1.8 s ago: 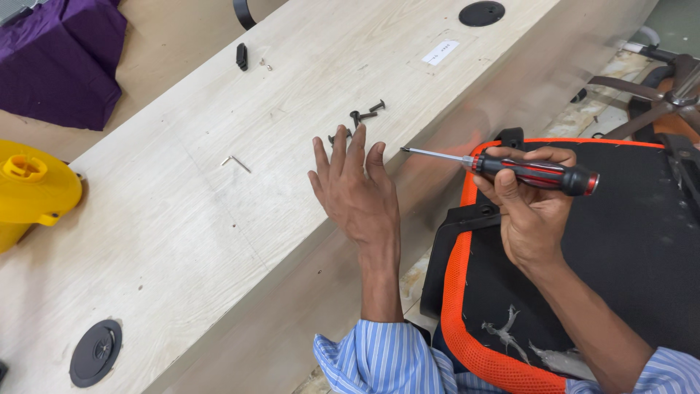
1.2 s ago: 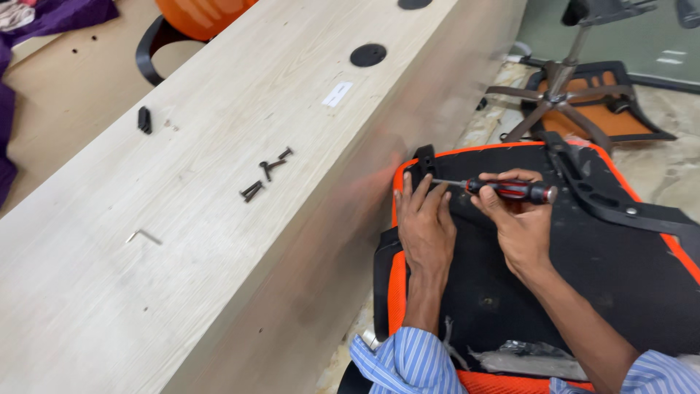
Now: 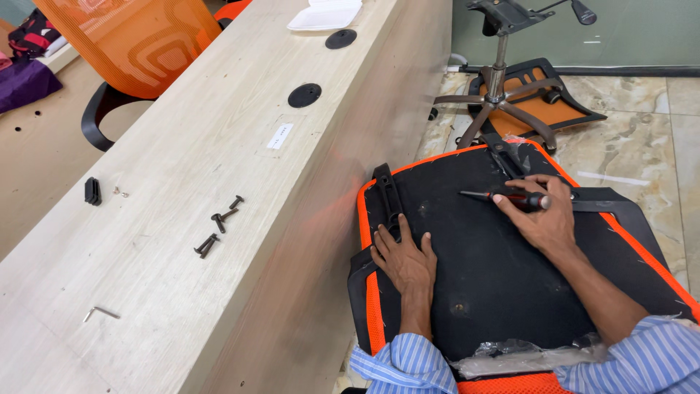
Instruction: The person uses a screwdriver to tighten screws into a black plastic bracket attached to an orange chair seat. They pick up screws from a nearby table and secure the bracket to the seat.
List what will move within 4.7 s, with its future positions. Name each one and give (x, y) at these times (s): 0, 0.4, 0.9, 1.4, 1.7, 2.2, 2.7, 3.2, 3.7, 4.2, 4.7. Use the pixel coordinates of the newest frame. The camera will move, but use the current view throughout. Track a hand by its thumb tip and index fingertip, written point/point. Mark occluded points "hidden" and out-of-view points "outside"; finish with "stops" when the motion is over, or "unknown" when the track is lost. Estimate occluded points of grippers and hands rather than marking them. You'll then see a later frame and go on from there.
red and black screwdriver: (510, 198) (524, 193) (528, 199) (545, 198) (561, 194) (594, 194) (597, 198) (584, 203) (576, 203) (540, 199) (529, 201)
orange and black chair seat with armrests: (509, 263) (511, 261) (509, 265) (507, 270) (505, 265) (533, 264) (546, 261) (538, 262) (537, 261) (516, 258) (507, 261)
left hand: (428, 234)/(399, 216) (422, 237)/(392, 224) (405, 243)/(389, 232) (411, 252)/(395, 234) (412, 251)/(396, 231) (431, 234)/(415, 218) (448, 225)/(431, 209) (443, 222)/(429, 208) (443, 227)/(430, 213) (420, 235)/(405, 227) (417, 239)/(402, 230)
right hand: (496, 203)/(510, 186) (512, 203)/(517, 186) (517, 210)/(518, 190) (534, 208)/(534, 191) (548, 204)/(552, 186) (579, 205)/(585, 184) (580, 208)/(587, 182) (569, 215)/(574, 188) (561, 216)/(567, 190) (529, 212)/(528, 186) (520, 216)/(520, 189)

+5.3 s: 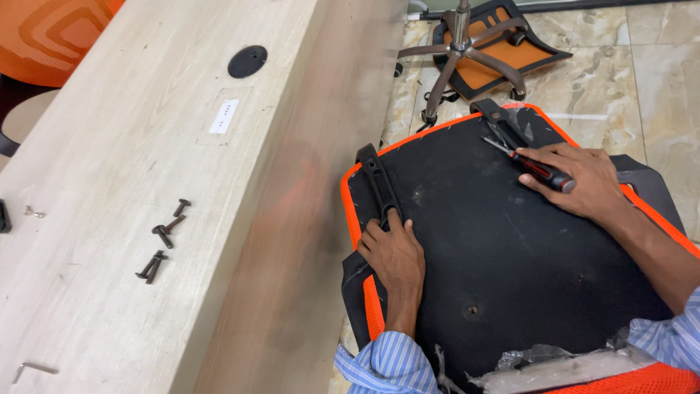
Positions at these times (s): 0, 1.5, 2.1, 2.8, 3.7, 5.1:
red and black screwdriver: (534, 166) (552, 173) (559, 175) (565, 167) (568, 161) (579, 191)
orange and black chair seat with armrests: (514, 239) (517, 259) (517, 268) (528, 264) (521, 265) (530, 270)
right hand: (522, 184)/(521, 155) (537, 192)/(538, 153) (540, 192)/(545, 151) (548, 188)/(559, 145) (550, 184)/(560, 139) (557, 204)/(572, 171)

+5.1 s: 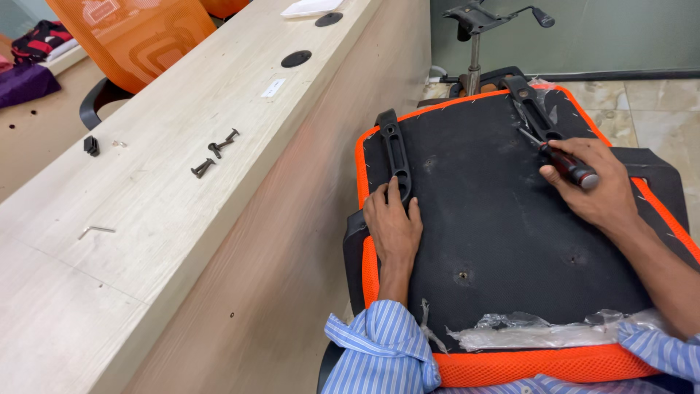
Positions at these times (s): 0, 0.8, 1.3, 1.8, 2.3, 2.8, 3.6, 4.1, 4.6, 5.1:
red and black screwdriver: (560, 160) (476, 184) (477, 184) (473, 207) (438, 199) (312, 179) (272, 185) (303, 164) (310, 164) (336, 167)
orange and black chair seat with armrests: (514, 219) (514, 216) (514, 214) (510, 212) (508, 209) (501, 210) stops
black screw: (232, 135) (232, 135) (232, 135) (232, 135) (232, 135) (232, 135) (232, 135) (232, 135) (257, 138) (245, 126)
left hand: (414, 199)/(393, 180) (414, 210)/(376, 200) (409, 209)/(376, 195) (408, 208)/(390, 193) (374, 202)/(364, 185) (206, 177)/(202, 149) (223, 154)/(213, 146) (212, 135)/(202, 127) (265, 139)/(263, 131) (251, 131)/(252, 128)
right hand: (541, 172)/(553, 144) (475, 181)/(476, 172) (478, 184)/(476, 173) (465, 215)/(456, 204) (440, 197)/(423, 191) (326, 193)/(308, 164) (287, 188)/(274, 172) (338, 163)/(308, 155) (346, 159)/(316, 156) (374, 157)/(337, 158)

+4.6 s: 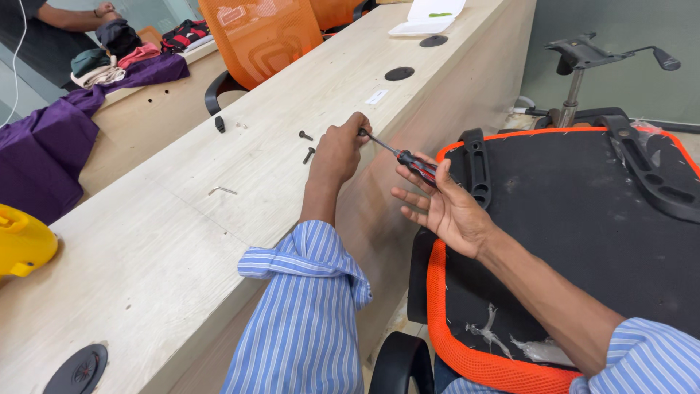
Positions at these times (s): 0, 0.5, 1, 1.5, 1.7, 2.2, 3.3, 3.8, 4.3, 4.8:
red and black screwdriver: (409, 162) (433, 169) (459, 174) (584, 188) (628, 204) (622, 215) (615, 221) (619, 218) (621, 210) (610, 217)
orange and black chair seat with armrests: (574, 243) (574, 243) (574, 243) (574, 243) (574, 243) (574, 243) (574, 243) (574, 243) (574, 243) (591, 245)
black screw: (362, 132) (355, 120) (359, 129) (486, 187) (519, 205) (519, 208) (518, 211) (517, 209) (516, 210) (498, 224)
left hand: (367, 134)/(366, 127) (356, 126)/(357, 123) (358, 134)/(362, 129) (484, 183)/(489, 166) (516, 207)/(518, 196) (516, 210)/(519, 201) (513, 213)/(523, 204) (519, 219)/(519, 194) (487, 237)/(483, 211) (486, 279)/(493, 252)
right hand: (448, 162)/(413, 156) (476, 164)/(433, 161) (484, 175)/(449, 173) (619, 186)/(600, 172) (657, 204)/(656, 196) (625, 218)/(671, 209) (607, 228)/(652, 213) (616, 226)/(661, 210) (623, 214)/(666, 198) (622, 215)/(658, 203)

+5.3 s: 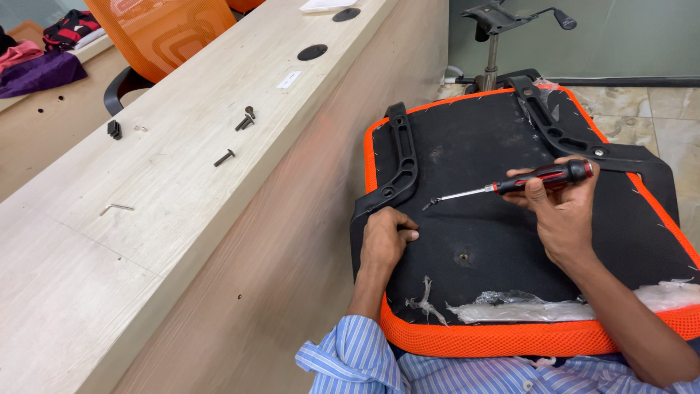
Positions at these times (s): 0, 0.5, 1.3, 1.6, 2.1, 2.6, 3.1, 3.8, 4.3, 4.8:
red and black screwdriver: (523, 183) (527, 187) (540, 192) (545, 192) (541, 193) (538, 194) (537, 194) (537, 194) (531, 195) (527, 194)
black screw: (430, 204) (441, 225) (460, 241) (462, 246) (463, 250) (461, 248) (460, 250) (462, 251) (459, 249) (457, 244)
left hand: (416, 235)/(417, 222) (405, 229)/(405, 213) (407, 227)/(406, 216) (406, 226)/(406, 216) (407, 226)/(406, 216) (407, 226)/(406, 216) (407, 226)/(406, 216) (406, 226)/(406, 216) (407, 226)/(406, 216) (415, 229)/(415, 217)
right hand: (531, 178)/(558, 167) (539, 178)/(558, 159) (555, 179)/(572, 151) (562, 178)/(576, 152) (558, 182)/(572, 152) (554, 180)/(569, 152) (551, 182)/(566, 152) (552, 182)/(566, 153) (543, 185)/(560, 152) (534, 187)/(555, 154)

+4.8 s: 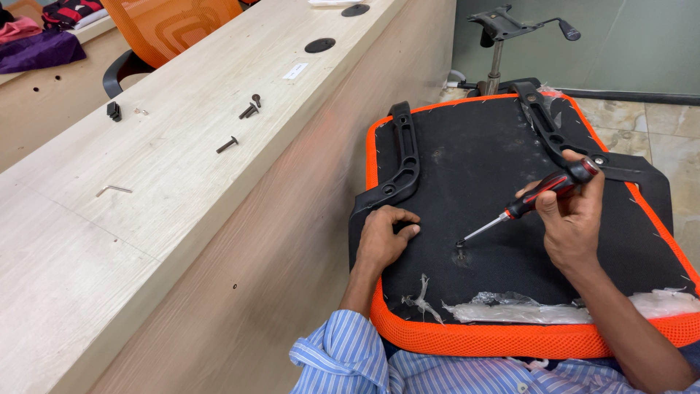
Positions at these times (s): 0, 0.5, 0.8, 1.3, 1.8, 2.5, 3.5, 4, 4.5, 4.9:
red and black screwdriver: (533, 200) (538, 201) (537, 201) (495, 188) (494, 193) (490, 195) (492, 191) (498, 185) (492, 197) (483, 193)
left hand: (418, 231)/(418, 219) (459, 251)/(464, 235) (459, 258)/(469, 244) (470, 257)/(470, 247) (469, 258)/(468, 248) (473, 254)/(471, 243) (471, 254)/(472, 248) (472, 255)/(473, 245) (473, 262)/(473, 247) (470, 256)/(473, 247)
right hand: (541, 194)/(562, 163) (550, 193)/(567, 161) (545, 195)/(566, 161) (483, 205)/(496, 155) (477, 224)/(472, 199) (476, 226)/(470, 202) (474, 226)/(480, 202) (491, 207)/(488, 174) (475, 218)/(486, 195) (466, 212)/(482, 195)

